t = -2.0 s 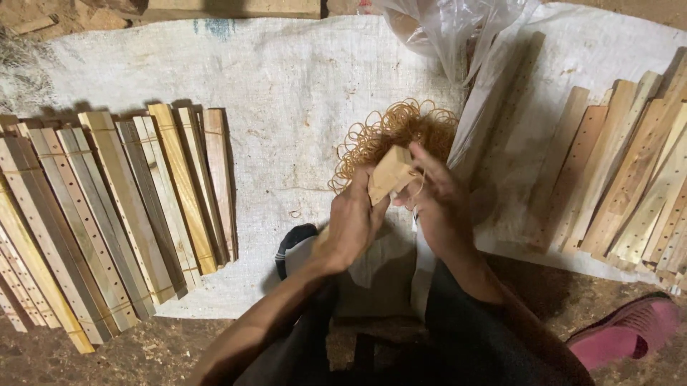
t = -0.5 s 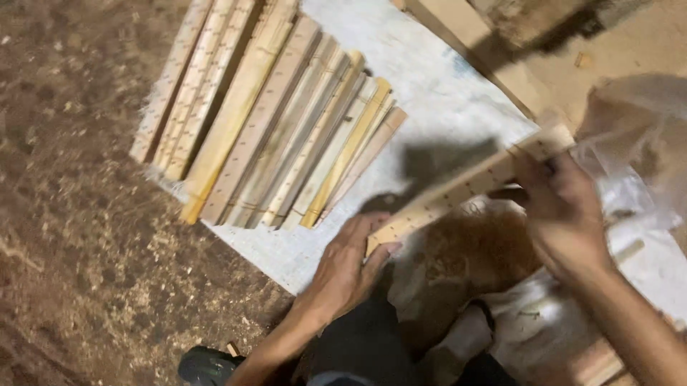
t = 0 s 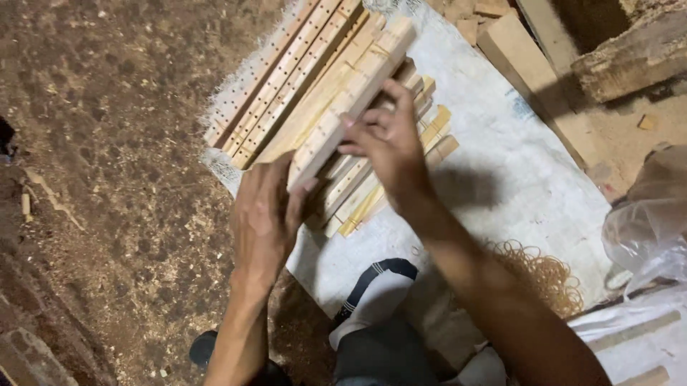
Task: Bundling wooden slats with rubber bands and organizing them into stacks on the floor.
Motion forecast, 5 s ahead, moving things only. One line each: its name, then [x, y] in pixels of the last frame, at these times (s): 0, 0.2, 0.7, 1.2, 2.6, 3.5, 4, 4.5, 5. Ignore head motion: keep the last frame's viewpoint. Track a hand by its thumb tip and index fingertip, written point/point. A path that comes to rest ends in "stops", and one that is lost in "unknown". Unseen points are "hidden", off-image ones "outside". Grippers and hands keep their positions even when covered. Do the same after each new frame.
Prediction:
bundle of pale drilled slats: [349, 105] [286, 89] [300, 90] [352, 126] stops
thin pale drilled slat: hidden hidden [625, 385] hidden outside outside outside outside outside
reddish drilled slat: outside outside outside outside outside outside outside outside [620, 352]
left hand: [309, 181]/[291, 162] [263, 157]/[243, 140] [281, 154]/[280, 148] [535, 259]/[552, 254] outside outside outside outside [606, 382]/[594, 359]
right hand: [345, 123]/[380, 86] [294, 150]/[315, 104] [305, 182]/[302, 138] [567, 291]/[570, 265] outside outside outside outside outside

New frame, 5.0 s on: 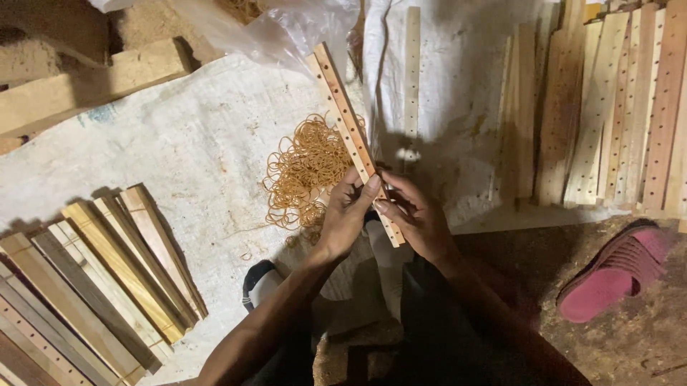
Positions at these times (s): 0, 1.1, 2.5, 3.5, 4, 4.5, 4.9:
thin pale drilled slat: [348, 150] [241, 206] [276, 204] [241, 211] [283, 214] [252, 208] [256, 182]
reddish drilled slat: [357, 145] [257, 201] [294, 204] [264, 204] [299, 213] [264, 201] [269, 189]
tan rubber band: hidden hidden [289, 186] [231, 193] [290, 191] hidden hidden
left hand: [362, 187]/[360, 169] [264, 174]/[267, 182] [306, 207]/[298, 192] [265, 193]/[269, 183] [317, 205]/[304, 191] [261, 184]/[257, 186] [222, 190]/[255, 183]
right hand: [378, 209]/[382, 176] [340, 176]/[335, 166] [292, 178]/[293, 176] [307, 225]/[299, 227] [287, 211]/[287, 158] [302, 250]/[298, 198] [330, 192]/[335, 167]

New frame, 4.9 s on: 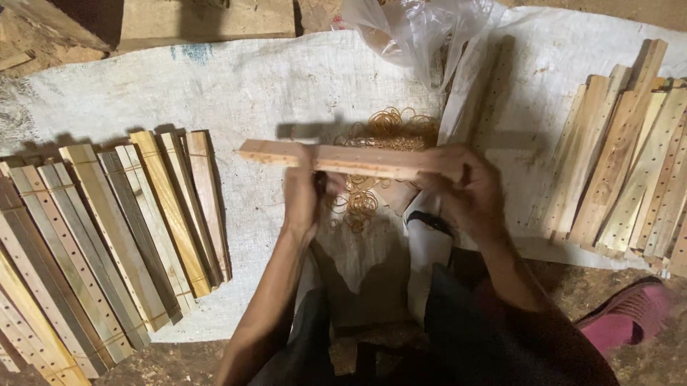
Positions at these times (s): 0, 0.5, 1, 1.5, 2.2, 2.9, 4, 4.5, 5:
thin pale drilled slat: [346, 155] [360, 197] [345, 175] [350, 199] [355, 187] [377, 175] [364, 175] [236, 206] [209, 196]
reddish drilled slat: [346, 166] [364, 201] [350, 180] [354, 203] [361, 189] [383, 178] [371, 179] [246, 206] [216, 194]
tan rubber band: hidden hidden hidden [398, 161] [389, 174] [405, 164] hidden hidden hidden
left hand: [311, 156]/[331, 158] [373, 201]/[379, 182] [373, 167]/[360, 154] [377, 198]/[368, 185] [381, 186]/[377, 164] [389, 184]/[383, 169] [315, 238]/[317, 218] [202, 290]/[195, 270] [194, 263]/[168, 240]
right hand: [423, 179]/[432, 157] [396, 183]/[403, 150] [393, 175]/[395, 166] [405, 165]/[403, 162] [394, 198]/[399, 202] [420, 168]/[421, 137] [390, 159]/[381, 148] [195, 191]/[201, 189] [164, 171]/[195, 156]

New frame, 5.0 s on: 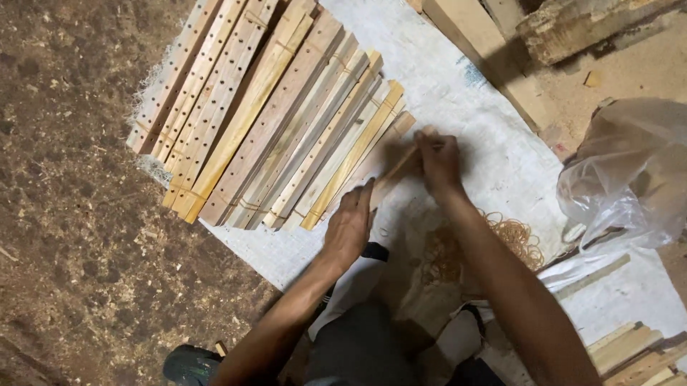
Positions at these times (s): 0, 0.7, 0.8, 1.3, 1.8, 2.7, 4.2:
thin pale drilled slat: [395, 172] [388, 167] [396, 165] [437, 199] stops
reddish drilled slat: [398, 175] [392, 171] [399, 169] [439, 202] stops
orange-brown wooden slat: outside outside outside outside outside [657, 384] outside
left hand: [370, 213]/[373, 182] [373, 209]/[384, 195] [380, 209]/[392, 195] [570, 268]/[584, 264] [561, 368]/[545, 338] [542, 377]/[536, 357] outside
right hand: [410, 135]/[424, 142] [405, 167]/[419, 152] [417, 183]/[426, 162] [576, 304]/[570, 295] [575, 345]/[581, 339] [598, 374]/outside outside

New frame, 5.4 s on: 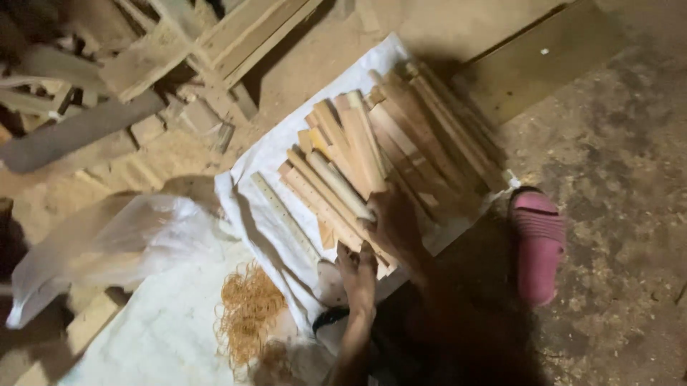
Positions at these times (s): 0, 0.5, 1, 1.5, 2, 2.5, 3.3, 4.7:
whitish drilled slat: [341, 188] [300, 223] [265, 274] [253, 298] [222, 322] [189, 354] [234, 344] [204, 368]
yellow drilled slat: hidden [317, 200] [323, 196] [311, 230] [229, 316] [196, 348] [243, 335] [210, 368]
left hand: [367, 246]/[344, 238] [324, 234]/[312, 229] [276, 269]/[280, 273] [253, 284]/[264, 283] [220, 330]/[232, 317] [195, 357]/[210, 345] [244, 358]/[244, 335] [223, 368]/[225, 363]
right hand: [361, 225]/[372, 212] [332, 256]/[330, 245] [339, 239]/[339, 215] [317, 256]/[320, 234] [258, 352]/[251, 313] [248, 341]/[244, 330] [237, 341]/[252, 330] [276, 291]/[272, 290]

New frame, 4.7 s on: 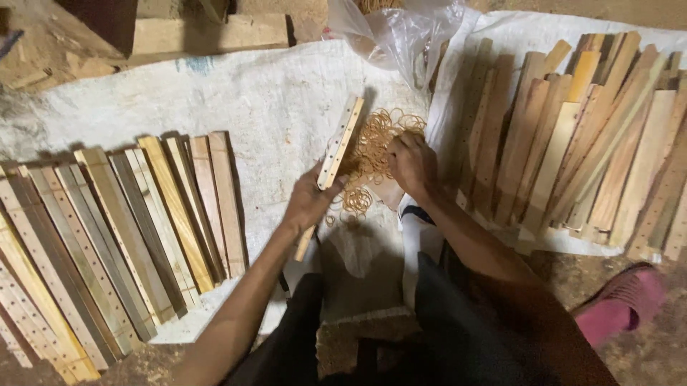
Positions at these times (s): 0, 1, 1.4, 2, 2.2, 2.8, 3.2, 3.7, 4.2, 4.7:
whitish drilled slat: [330, 166] [354, 200] [393, 288] [456, 345] [444, 295] [407, 333] [436, 295] [461, 317] [495, 337] [410, 340]
yellow drilled slat: [335, 172] [361, 211] [403, 298] [476, 354] [461, 304] [422, 343] [453, 305] [472, 328] [515, 346] [447, 337]
tan rubber band: hidden [462, 147] [603, 240] [542, 376] [555, 381] [522, 274] [488, 284] [522, 370] [527, 354] hidden
left hand: [354, 184]/[345, 178] [321, 253]/[316, 227] [413, 325]/[396, 243] [486, 353]/[474, 303] [471, 338]/[467, 274] [500, 341]/[479, 326] [469, 331]/[475, 287] [463, 315]/[478, 260] [495, 373]/[504, 352] [533, 353]/[508, 321]
right hand: [392, 156]/[392, 153] [470, 160]/[457, 142] [574, 267]/[553, 205] outside/[503, 341] [623, 385]/[588, 337] [578, 273]/[561, 223] [539, 291]/[517, 289] outside/[542, 345] outside/[537, 302] unknown

